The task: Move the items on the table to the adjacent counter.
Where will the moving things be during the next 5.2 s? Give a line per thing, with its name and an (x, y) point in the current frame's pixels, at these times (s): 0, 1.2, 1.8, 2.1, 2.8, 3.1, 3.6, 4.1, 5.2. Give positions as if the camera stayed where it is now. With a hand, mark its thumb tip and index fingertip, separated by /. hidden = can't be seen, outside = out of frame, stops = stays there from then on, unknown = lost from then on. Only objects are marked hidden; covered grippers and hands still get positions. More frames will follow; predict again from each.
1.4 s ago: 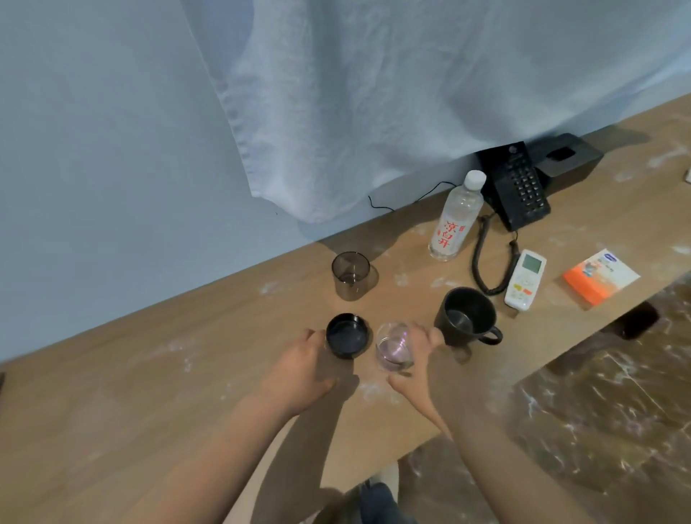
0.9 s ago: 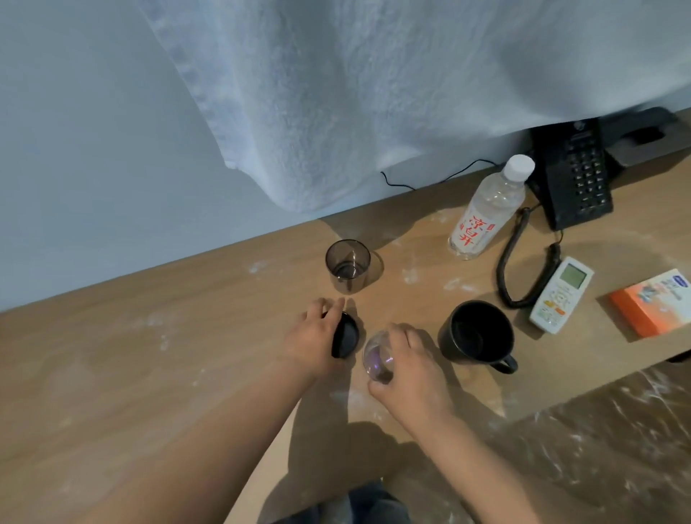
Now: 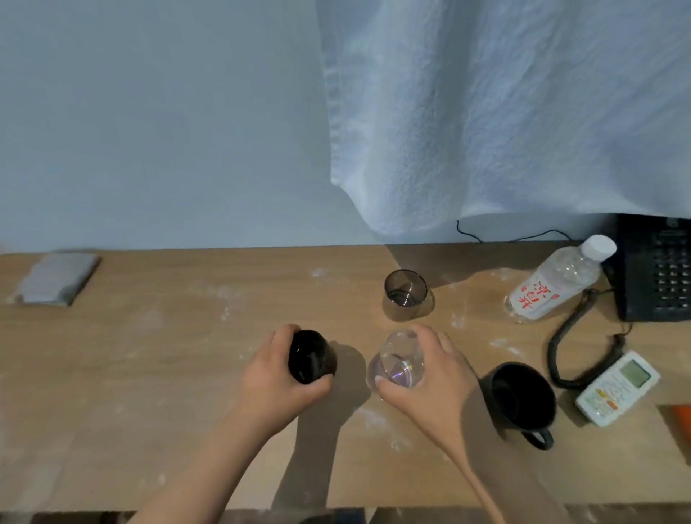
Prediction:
small black ashtray: (311, 357) outside outside outside outside outside outside outside outside
clear iridescent glass: (397, 361) outside outside outside outside outside outside outside outside
left hand: (329, 376)/(307, 332) outside outside outside outside outside outside outside outside
right hand: (376, 378)/(401, 331) outside outside outside outside outside outside outside outside

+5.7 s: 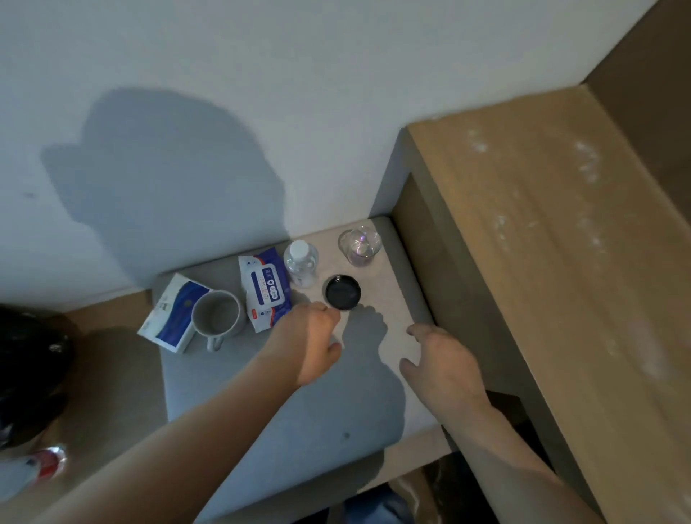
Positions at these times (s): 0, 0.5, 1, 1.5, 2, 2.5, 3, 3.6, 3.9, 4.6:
left hand: (339, 337)/(332, 319) (459, 444)/(452, 379) unknown
right hand: (401, 354)/(408, 326) outside/(567, 437) unknown

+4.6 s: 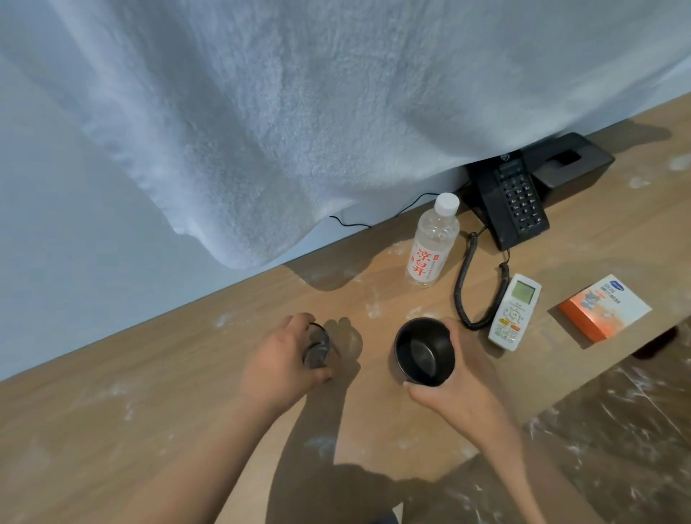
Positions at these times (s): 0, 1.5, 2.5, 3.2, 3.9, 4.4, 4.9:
smoky gray glass: (315, 346) outside hidden hidden hidden hidden hidden
black mug: (423, 352) outside hidden hidden hidden outside outside
right hand: (407, 386)/(433, 319) outside unknown

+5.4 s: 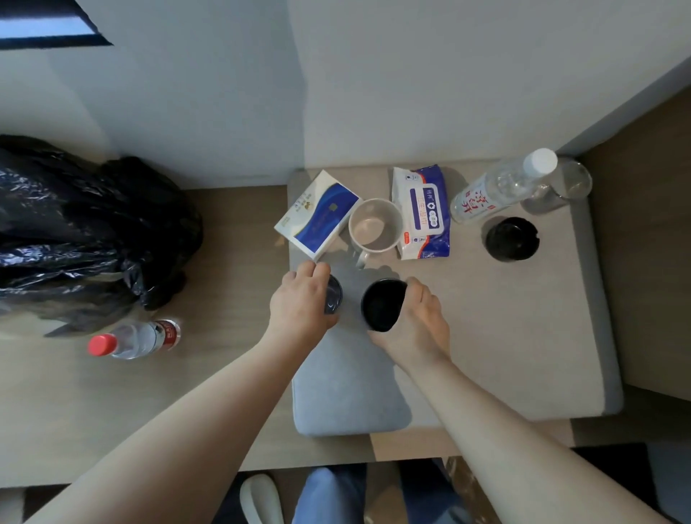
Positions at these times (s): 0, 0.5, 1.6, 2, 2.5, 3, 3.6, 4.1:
left hand: (337, 313)/(325, 276) (332, 328)/(326, 274) unknown
right hand: (368, 330)/(407, 279) (412, 352)/(428, 309) unknown

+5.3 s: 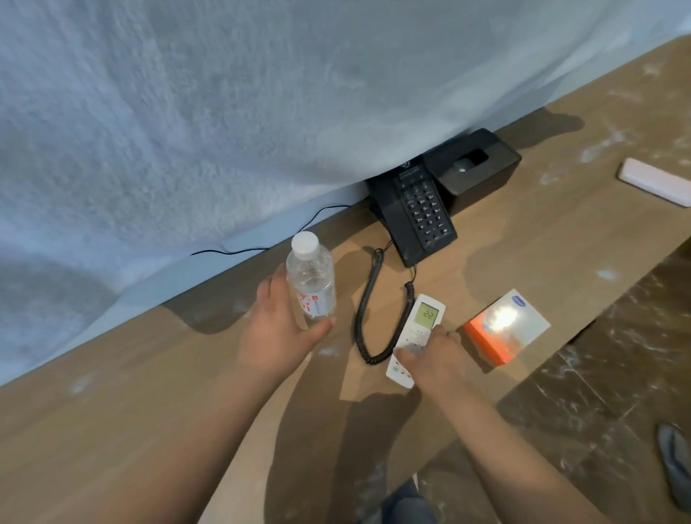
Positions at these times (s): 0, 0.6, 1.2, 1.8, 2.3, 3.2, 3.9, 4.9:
white-capped water bottle with red lettering: (311, 279) (309, 278) (317, 308) (244, 454) outside hidden hidden hidden
white remote control: (416, 340) (422, 339) (432, 321) (348, 337) outside hidden hidden hidden
left hand: (332, 316)/(289, 262) (333, 284)/(300, 260) (347, 311)/(306, 299) (289, 454)/(217, 458) outside unknown
right hand: (398, 344)/(431, 334) (395, 349)/(436, 309) (420, 343)/(429, 307) (351, 373)/(343, 327) outside unknown

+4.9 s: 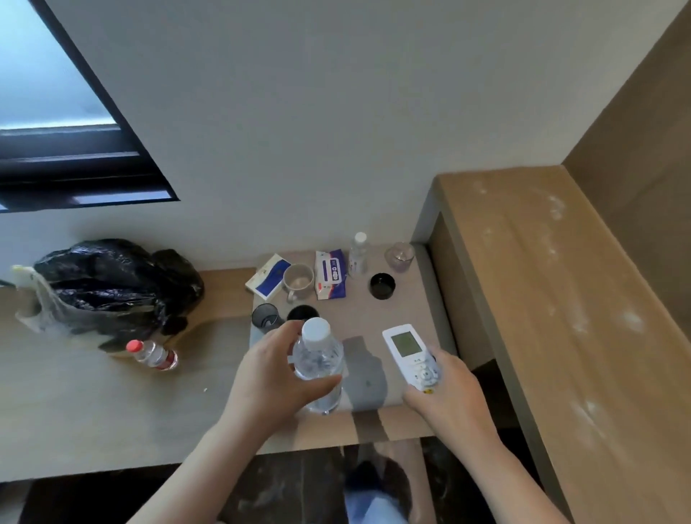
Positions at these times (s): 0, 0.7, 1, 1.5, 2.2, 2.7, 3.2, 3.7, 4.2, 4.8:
white-capped water bottle with red lettering: (318, 365) (356, 296) (356, 294) (355, 301) (353, 302) (353, 302) (353, 302) hidden hidden hidden
white remote control: (412, 361) (415, 332) (411, 334) (393, 331) (398, 323) (400, 329) (400, 329) hidden hidden hidden
left hand: (342, 382)/(318, 330) (367, 302)/(354, 281) (366, 301)/(354, 283) (365, 306)/(353, 286) (354, 303)/(346, 286) (401, 342)/(411, 318) outside unknown
right hand: (403, 391)/(411, 355) (408, 325)/(418, 306) (405, 327)/(412, 318) (389, 325)/(397, 316) (407, 326)/(411, 317) (456, 410)/(477, 390) outside unknown

